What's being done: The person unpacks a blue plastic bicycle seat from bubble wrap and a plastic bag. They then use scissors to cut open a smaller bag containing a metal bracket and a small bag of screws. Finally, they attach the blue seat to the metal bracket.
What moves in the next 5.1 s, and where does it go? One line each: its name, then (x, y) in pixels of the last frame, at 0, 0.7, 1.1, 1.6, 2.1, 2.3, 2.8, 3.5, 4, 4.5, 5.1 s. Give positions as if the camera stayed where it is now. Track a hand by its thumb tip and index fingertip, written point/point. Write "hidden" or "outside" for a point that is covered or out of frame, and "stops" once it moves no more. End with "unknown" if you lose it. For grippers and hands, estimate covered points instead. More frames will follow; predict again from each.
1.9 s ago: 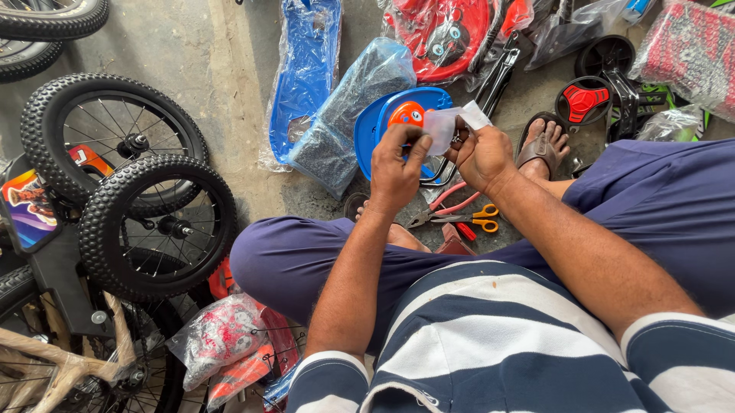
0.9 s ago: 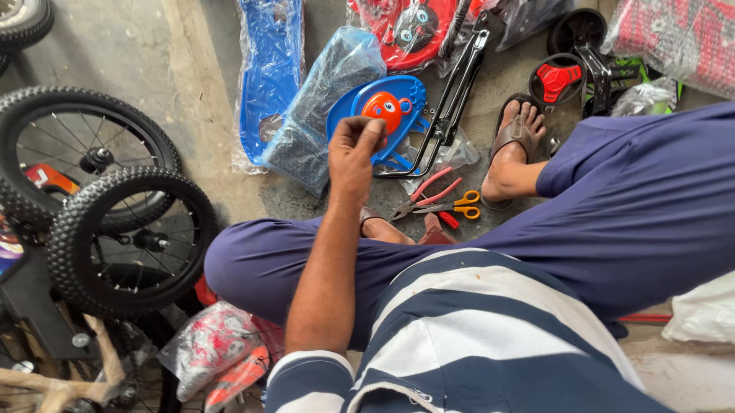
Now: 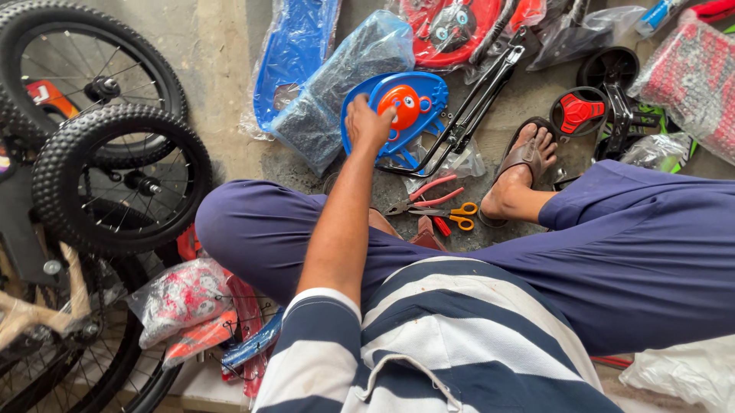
blue plastic panel with orange bear face: (399, 109) (400, 102) (395, 89) (393, 96) (391, 87) (366, 25) (382, 93) (395, 99) (390, 101) (388, 99) (386, 97)
left hand: (394, 110)/(366, 96) (408, 119)/(374, 81) (409, 124)/(380, 68) (389, 117)/(386, 67) (379, 78)/(364, 74) (340, 53)/(331, 49) (353, 128)/(332, 118) (356, 133)/(350, 125) (348, 155)/(353, 142) (336, 145)/(345, 157) (341, 146)/(339, 143)
right hand: (634, 129)/(650, 114) (532, 124)/(526, 115) (504, 126)/(499, 120) (491, 118)/(500, 99) (513, 56)/(523, 44) (486, 56)/(484, 51) (435, 100)/(432, 82) (447, 128)/(438, 124) (444, 132)/(429, 128) (435, 137)/(421, 139) (435, 139)/(420, 142)

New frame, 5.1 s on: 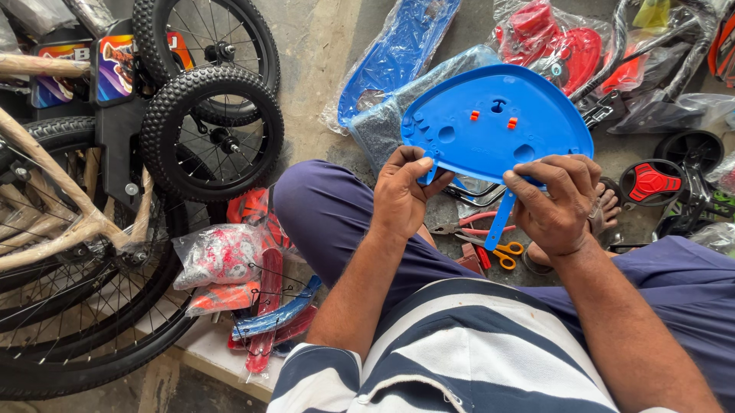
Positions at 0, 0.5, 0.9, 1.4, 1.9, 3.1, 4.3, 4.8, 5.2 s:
blue plastic panel with orange bear face: (496, 126) (487, 128) (471, 116) (593, 164) (596, 176) (508, 206) (514, 212) (539, 189) (561, 169)
black metal carrier bracket: (482, 193) (482, 193) (482, 193) (482, 193) (523, 162) (513, 166) (512, 164) (530, 143) (519, 139)
left hand: (425, 160)/(424, 157) (424, 158)/(420, 149) (413, 151)/(410, 143) (499, 137)/(494, 126) (497, 183)/(500, 177) (483, 173)/(491, 141) (487, 180)/(481, 175) (492, 177)/(491, 174) (485, 178)/(486, 178)
right hand: (516, 179)/(504, 177) (479, 196)/(493, 176) (489, 199)/(488, 177) (637, 137)/(647, 142) (611, 144)/(616, 134) (532, 147)/(544, 134) (526, 158)/(535, 138) (548, 168)/(600, 153) (568, 154)/(610, 120)

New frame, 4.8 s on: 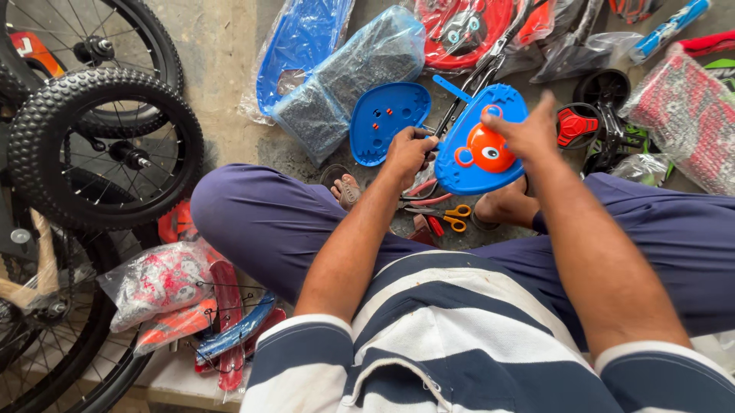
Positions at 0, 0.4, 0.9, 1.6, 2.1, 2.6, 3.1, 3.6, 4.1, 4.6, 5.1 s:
blue plastic panel with orange bear face: (482, 142) (500, 120) (493, 117) (498, 110) (489, 90) (473, 114) (455, 107) (349, 158) (344, 164) (343, 163) (339, 162)
black metal carrier bracket: (465, 98) (454, 96) (443, 89) (431, 149) (488, 134) (479, 185) (442, 202) (307, 282) (313, 265) (331, 250) (333, 246)
left hand: (435, 139)/(433, 136) (428, 143)/(429, 142) (430, 141)/(426, 137) (454, 167)/(436, 135) (451, 168)/(440, 140) (430, 197)/(429, 160) (414, 215)/(400, 164) (335, 247)/(304, 217) (325, 255)/(304, 243) (325, 219)/(306, 229) (315, 216)/(303, 195)
right hand: (487, 121)/(532, 96) (504, 105)/(538, 62) (495, 102)/(528, 60) (569, 49)/(528, 63) (547, 56)/(544, 28) (503, 68)/(531, 72) (512, 43)/(505, 77) (394, 104)/(393, 127) (390, 115)/(386, 135) (385, 122)/(386, 144) (381, 128)/(383, 140)

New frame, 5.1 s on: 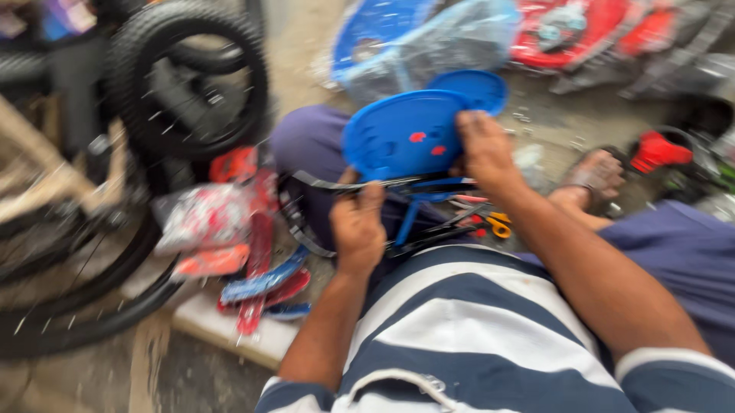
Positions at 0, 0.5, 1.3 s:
blue plastic panel with orange bear face: (408, 138) (392, 141) (401, 124)
black metal carrier bracket: (396, 212) (406, 206) (412, 191)
left hand: (373, 184)/(364, 161) (348, 190)/(343, 180) (362, 181)/(355, 176)
right hand: (459, 114)/(455, 128) (587, 89)/(592, 89) (578, 141)/(585, 138)

